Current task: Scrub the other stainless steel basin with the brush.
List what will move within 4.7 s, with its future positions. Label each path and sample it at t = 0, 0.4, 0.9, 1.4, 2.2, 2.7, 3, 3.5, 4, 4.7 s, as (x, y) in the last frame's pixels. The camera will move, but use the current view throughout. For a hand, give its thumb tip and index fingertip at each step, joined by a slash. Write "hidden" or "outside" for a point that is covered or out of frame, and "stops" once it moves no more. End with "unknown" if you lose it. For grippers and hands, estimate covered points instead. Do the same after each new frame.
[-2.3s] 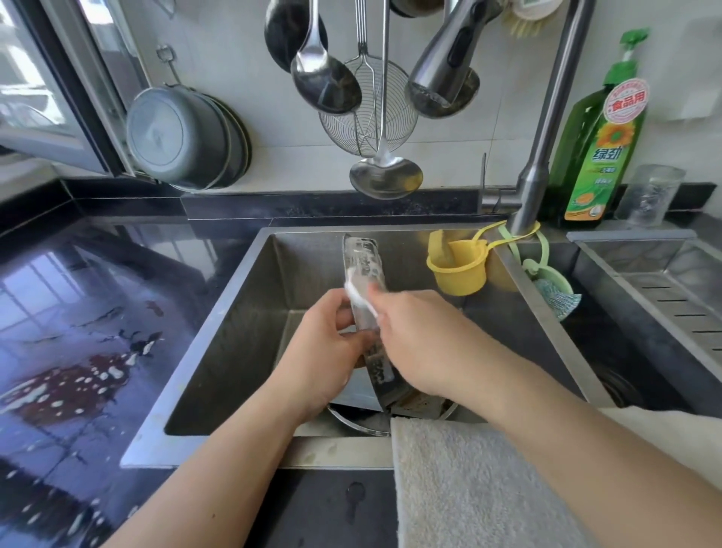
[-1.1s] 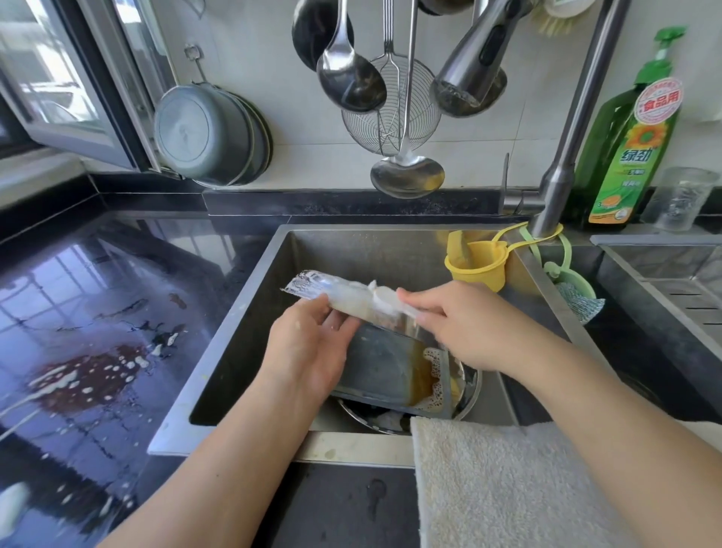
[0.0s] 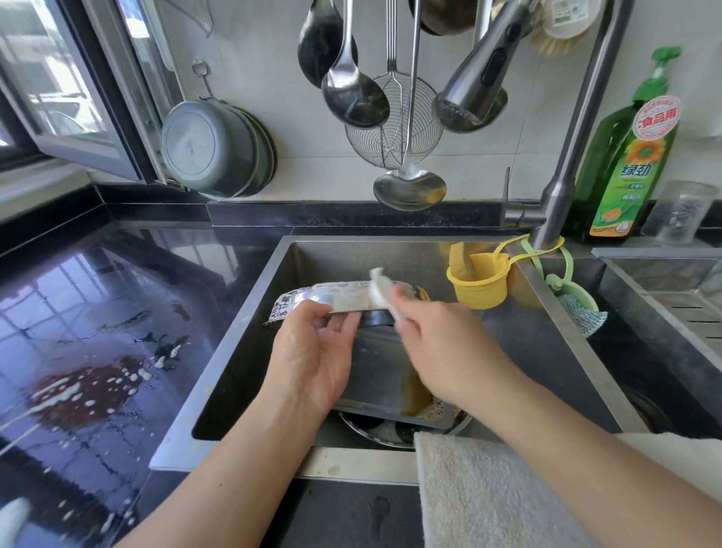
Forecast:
shallow stainless steel basin: (347, 302) (355, 305) (359, 304) (349, 318) (345, 320) (347, 328) (345, 326) (347, 329) (351, 327) (299, 311)
small white scrub brush: (388, 296) (431, 307) (429, 303) (426, 344) (384, 335) (397, 324) (404, 336) (433, 348) (420, 339) (414, 317)
left hand: (338, 309)/(343, 288) (336, 313)/(339, 291) (325, 286)/(340, 281) (314, 296)/(323, 291) (320, 304)/(328, 300) (315, 308)/(316, 305) (307, 303)/(314, 298) (308, 306)/(310, 304) (306, 309)/(308, 307) (259, 342)/(274, 315)
right hand: (400, 313)/(387, 284) (452, 308)/(424, 290) (448, 305)/(421, 284) (450, 342)/(419, 330) (400, 336)/(379, 321) (417, 327)/(394, 319) (421, 339)/(404, 335) (444, 353)/(457, 370) (429, 346)/(440, 367) (422, 336)/(424, 382)

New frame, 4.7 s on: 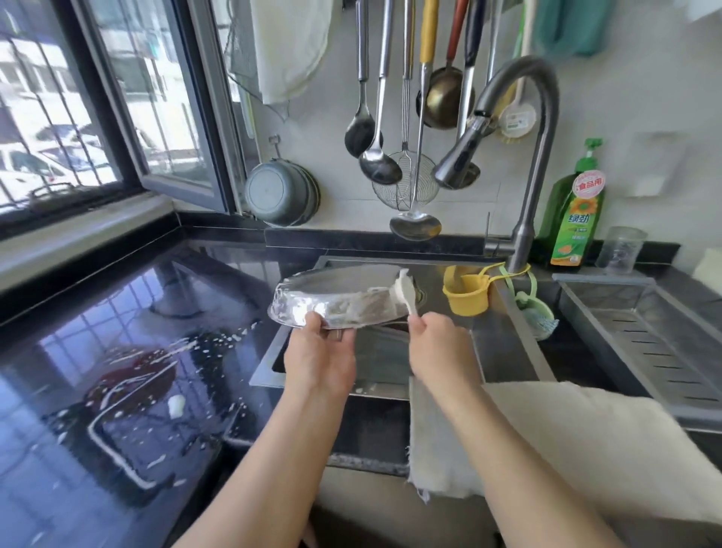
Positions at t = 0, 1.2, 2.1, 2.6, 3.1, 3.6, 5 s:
shallow stainless steel basin: (342, 296) (278, 335) (221, 328) (237, 335) (252, 349) (257, 351) (229, 360)
small white scrub brush: (408, 298) (355, 338) (266, 351) (285, 359) (280, 393) (292, 397) (301, 354)
left hand: (319, 312)/(326, 299) (203, 367)/(213, 357) (182, 342)/(196, 333) (189, 375)/(187, 349) (170, 376)/(193, 363) (195, 382)/(205, 365) (171, 399)/(190, 376)
right hand: (412, 308)/(413, 336) (362, 352)/(371, 384) (275, 364)/(289, 392) (298, 374)/(314, 404) (296, 388)/(310, 395) (307, 393)/(318, 401) (310, 368)/(330, 402)

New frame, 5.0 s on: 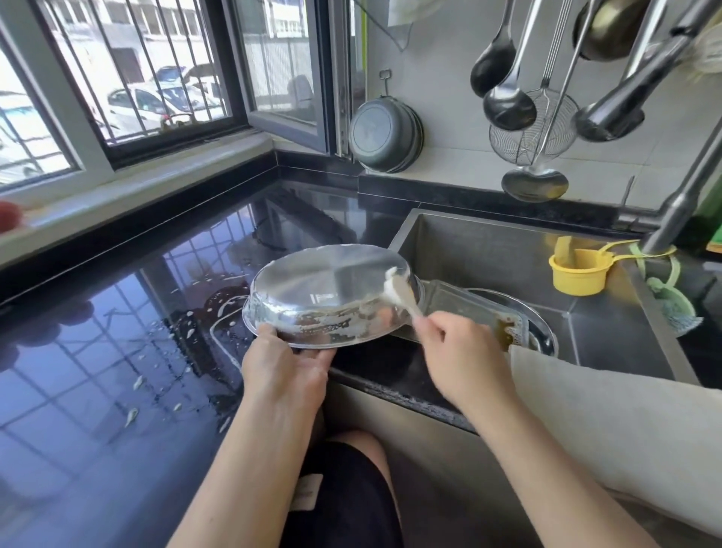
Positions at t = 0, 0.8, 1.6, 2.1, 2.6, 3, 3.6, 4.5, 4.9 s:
shallow stainless steel basin: (332, 294) (342, 298) (320, 290) (325, 298) (338, 303) (341, 303) (352, 295) (347, 285) (365, 290)
small white scrub brush: (407, 299) (367, 346) (364, 347) (414, 301) (410, 308) (414, 311) (348, 346) (428, 306) (374, 336)
left hand: (281, 319)/(296, 301) (277, 313)/(298, 304) (279, 309)/(299, 300) (279, 318)/(298, 308) (289, 324)/(309, 316) (287, 320)/(306, 311) (314, 323)/(339, 315) (285, 299)/(303, 289) (307, 307)/(328, 303)
right hand: (415, 314)/(431, 351) (382, 346)/(409, 360) (382, 344)/(399, 360) (422, 312)/(438, 353) (419, 323)/(438, 363) (420, 334)/(444, 372) (361, 364)/(387, 388) (435, 324)/(444, 357) (388, 346)/(413, 372)

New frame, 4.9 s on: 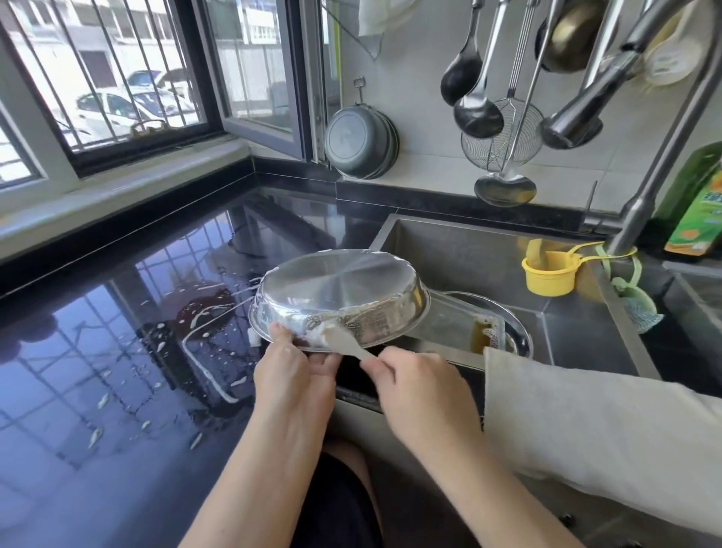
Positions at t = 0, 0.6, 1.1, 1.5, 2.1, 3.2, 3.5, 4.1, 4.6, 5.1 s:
shallow stainless steel basin: (340, 297) (292, 299) (315, 309) (319, 307) (347, 321) (346, 303) (346, 299) (346, 304) (337, 302) (331, 311)
small white scrub brush: (349, 343) (335, 344) (352, 321) (402, 305) (387, 328) (440, 316) (431, 317) (438, 320) (427, 310) (422, 290)
left hand: (281, 316)/(302, 311) (255, 327)/(271, 310) (251, 333)/(269, 322) (260, 327)/(275, 315) (274, 338)/(291, 326) (286, 331)/(285, 310) (319, 340)/(300, 297) (299, 333)/(296, 305) (279, 336)/(287, 307) (263, 333)/(293, 315)
right hand: (362, 353)/(388, 378) (353, 356)/(382, 382) (365, 334)/(388, 374) (408, 320)/(422, 361) (403, 332)/(423, 367) (444, 335)/(459, 377) (437, 335)/(461, 376) (448, 333)/(471, 372) (436, 327)/(453, 370) (432, 305)/(433, 344)

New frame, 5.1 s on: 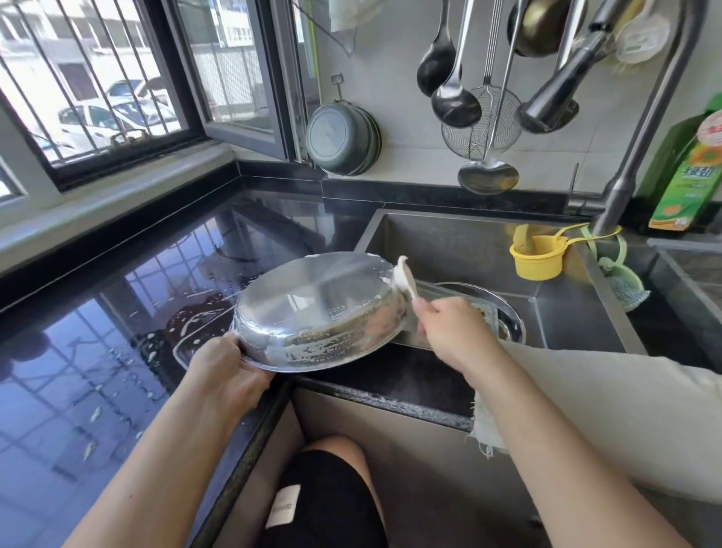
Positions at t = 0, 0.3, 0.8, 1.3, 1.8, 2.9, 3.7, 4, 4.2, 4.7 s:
shallow stainless steel basin: (320, 310) (316, 313) (311, 315) (313, 314) (303, 311) stops
small white scrub brush: (408, 282) (395, 317) (402, 286) (378, 310) (403, 334) (346, 312) (332, 313) (309, 325) (341, 298) (319, 295)
left hand: (253, 335)/(282, 315) (245, 321)/(272, 307) (259, 326)/(272, 315) (260, 323)/(267, 311) (255, 324)/(259, 313) (262, 323)/(263, 309) stops
right hand: (419, 296)/(422, 335) (413, 333)/(437, 370) (418, 286)/(390, 273) (401, 303)/(369, 290) (436, 334)/(397, 324) (371, 312)/(346, 306) (352, 316)/(333, 318) (333, 323)/(309, 321) (359, 301)/(331, 290) (338, 296)/(312, 289)

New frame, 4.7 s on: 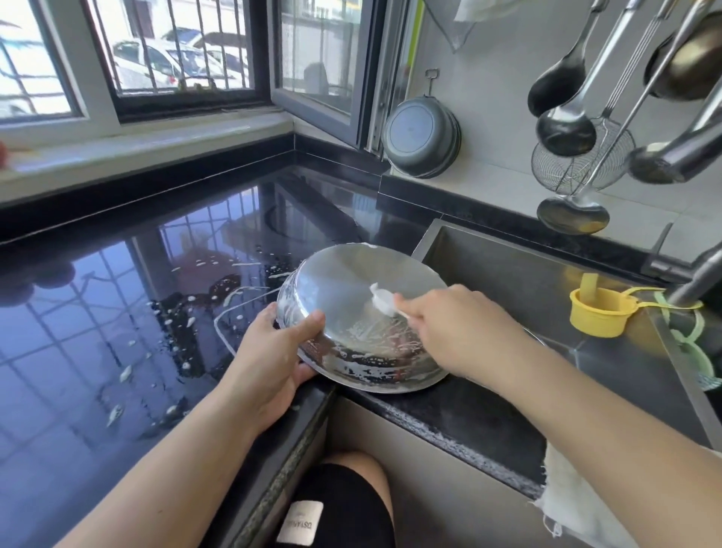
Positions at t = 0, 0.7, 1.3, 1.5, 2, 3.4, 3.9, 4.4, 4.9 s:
small white scrub brush: (391, 303) (320, 325) (319, 272) (303, 279) (337, 243) (388, 245) (337, 281) (370, 277) (390, 264)
left hand: (324, 319)/(325, 301) (316, 338)/(321, 293) (318, 334)/(319, 290) (319, 329)/(319, 292) (327, 325)/(317, 289) (325, 329)/(320, 292) (325, 330)/(324, 293) stops
right hand: (414, 310)/(383, 294) (341, 326)/(307, 314) (336, 272)/(310, 266) (325, 283)/(301, 273) (348, 247)/(334, 249) (399, 251)/(385, 245) (356, 284)/(337, 276) (383, 281)/(363, 274) (405, 270)/(386, 264)

